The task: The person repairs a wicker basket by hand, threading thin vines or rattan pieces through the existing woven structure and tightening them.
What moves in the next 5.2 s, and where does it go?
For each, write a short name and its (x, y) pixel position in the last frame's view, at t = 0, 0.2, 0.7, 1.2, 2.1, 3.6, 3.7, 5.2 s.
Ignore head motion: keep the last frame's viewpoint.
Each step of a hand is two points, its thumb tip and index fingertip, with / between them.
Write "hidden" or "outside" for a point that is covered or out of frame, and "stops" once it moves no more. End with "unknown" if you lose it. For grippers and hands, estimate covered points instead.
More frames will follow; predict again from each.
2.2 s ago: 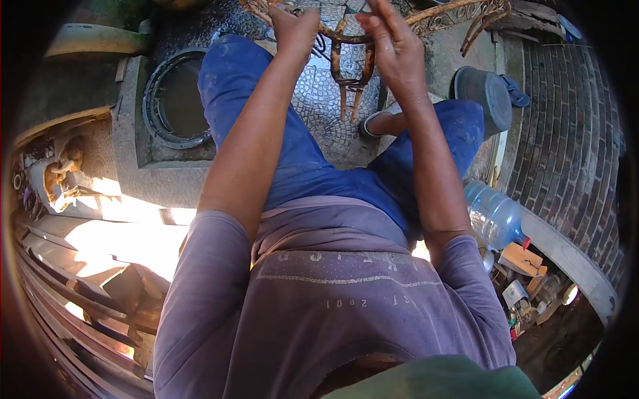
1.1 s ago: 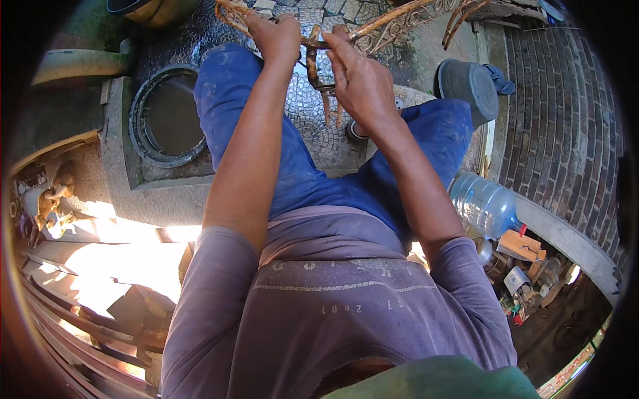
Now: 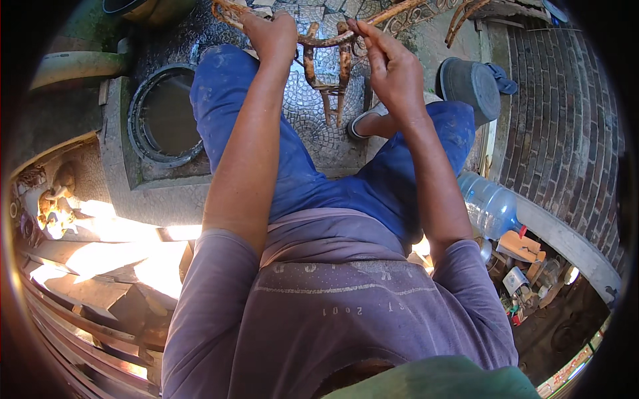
knife with reddish-brown handle: (355, 38) (303, 64) hidden hidden hidden hidden hidden hidden
left hand: (278, 14)/(248, 12) (278, 16)/(254, 2) (281, 14)/(249, 5) (273, 9)/(232, 1) (283, 19)/(246, 8) (267, 8)/(248, 3) (269, 8)/(249, 3) (263, 7)/(250, 2)
right hand: (364, 40)/(353, 22) (327, 56)/(317, 38) (321, 61)/(314, 38) (343, 55)/(337, 38) (334, 52)/(330, 48) (346, 42)/(338, 16) (341, 44)/(332, 19) (391, 53)/(382, 35)

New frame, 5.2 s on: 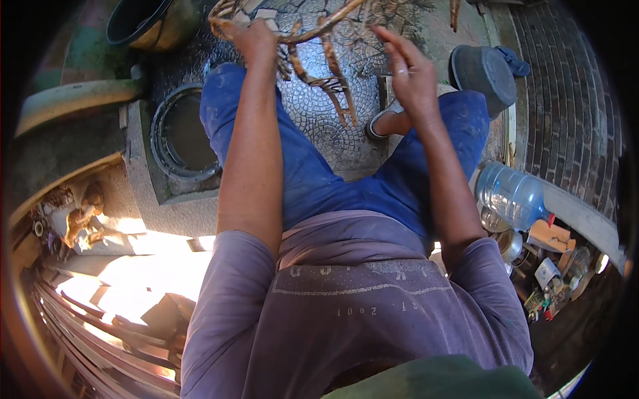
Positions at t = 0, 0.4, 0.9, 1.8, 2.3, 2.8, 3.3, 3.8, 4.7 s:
knife with reddish-brown handle: hidden (343, 35) (332, 44) (313, 60) (313, 65) (301, 63) hidden hidden (299, 72)
left hand: (263, 21)/(250, 18) (257, 21)/(242, 19) (261, 19)/(246, 17) (265, 22)/(235, 17) (262, 21)/(227, 11) (263, 21)/(223, 16) (258, 18)/(223, 11) (262, 19)/(225, 13) (272, 19)/(248, 17)
right hand: (390, 49)/(378, 33) (353, 47)/(344, 33) (338, 52)/(322, 28) (314, 79)/(313, 65) (317, 88)/(316, 62) (318, 96)/(307, 62) (321, 95)/(316, 68) (321, 94)/(314, 69) (335, 96)/(307, 78)

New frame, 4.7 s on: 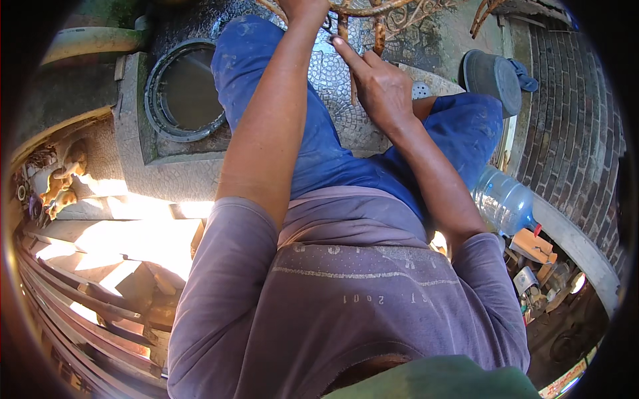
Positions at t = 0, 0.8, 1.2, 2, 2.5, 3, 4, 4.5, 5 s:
knife with reddish-brown handle: (330, 35) (341, 56) (335, 38) (394, 36) (383, 24) (377, 21) stops
small gray-brown rag: hidden hidden hidden hidden hidden outside (327, 17) (308, 23) (301, 32)
left hand: outside outside outside outside outside (335, 17)/(366, 0) (330, 56)/(337, 40) (319, 31)/(297, 10) (292, 24)/(302, 16)
right hand: (361, 67)/(339, 42) (364, 81)/(341, 58) (362, 72)/(340, 48) (372, 61)/(376, 44) (357, 52)/(358, 40) (355, 50)/(356, 37) stops

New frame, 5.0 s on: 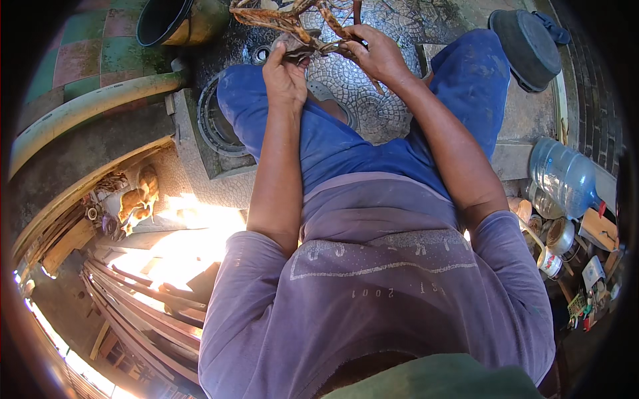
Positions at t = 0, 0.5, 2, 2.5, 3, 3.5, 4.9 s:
knife with reddish-brown handle: (356, 12) (357, 16) outside outside outside outside hidden
small gray-brown rag: (294, 48) (305, 51) (309, 34) (235, 43) (259, 120) (269, 127) hidden
left hand: (282, 45)/(289, 35) (301, 48)/(304, 40) (309, 32)/(304, 22) (184, 61)/(183, 60) (235, 128)/(237, 120) (268, 127)/(266, 129) (275, 123)/(272, 124)
right hand: (346, 45)/(345, 32) (346, 45)/(345, 32) outside outside outside outside outside

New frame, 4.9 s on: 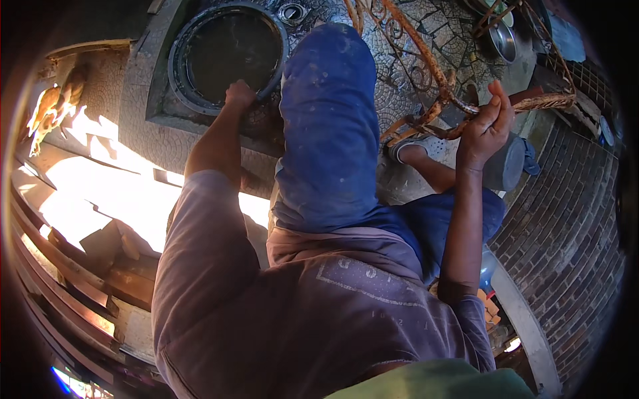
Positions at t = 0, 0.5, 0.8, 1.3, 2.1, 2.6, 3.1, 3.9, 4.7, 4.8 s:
knife with reddish-brown handle: hidden hidden hidden hidden hidden hidden (469, 103) (428, 108) (406, 132) (404, 131)
small gray-brown rag: hidden hidden hidden (218, 61) hidden hidden (443, 99) (405, 113) (387, 130) (386, 139)
left hand: (248, 87)/(243, 85) (247, 94)/(242, 86) (243, 95)/(240, 89) (219, 60)/(215, 60) (462, 33)/(469, 28) (464, 53)/(472, 28) (460, 53)/(452, 41) (459, 44)/(451, 38) (463, 48)/(458, 41) (463, 46)/(457, 40)
right hand: (495, 101)/(493, 85) (496, 102)/(495, 87) (495, 97)/(494, 83) (489, 90)/(492, 79) (477, 57)/(486, 42) (519, 79)/(521, 68) (446, 108)/(450, 96) (404, 120)/(411, 115) (387, 133)/(393, 133) (387, 138)/(393, 138)

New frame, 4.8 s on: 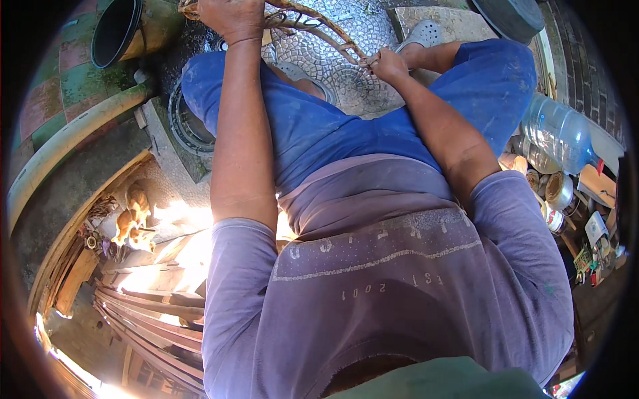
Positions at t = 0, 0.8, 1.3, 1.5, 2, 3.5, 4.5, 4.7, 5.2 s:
knife with reddish-brown handle: (371, 42) (352, 45) (353, 49) (353, 51) (354, 55) hidden hidden hidden hidden
small gray-brown rag: (369, 62) (344, 54) (343, 42) (329, 40) (349, 70) (324, 40) (348, 31) (337, 22) hidden
right hand: (367, 60)/(375, 56) (347, 51)/(357, 50) (348, 43)/(347, 43) (336, 37)/(335, 37) (349, 66)/(350, 69) (327, 40)/(324, 36) (346, 31)/(343, 36) (337, 23)/(331, 30) (285, 5)/(279, 18)

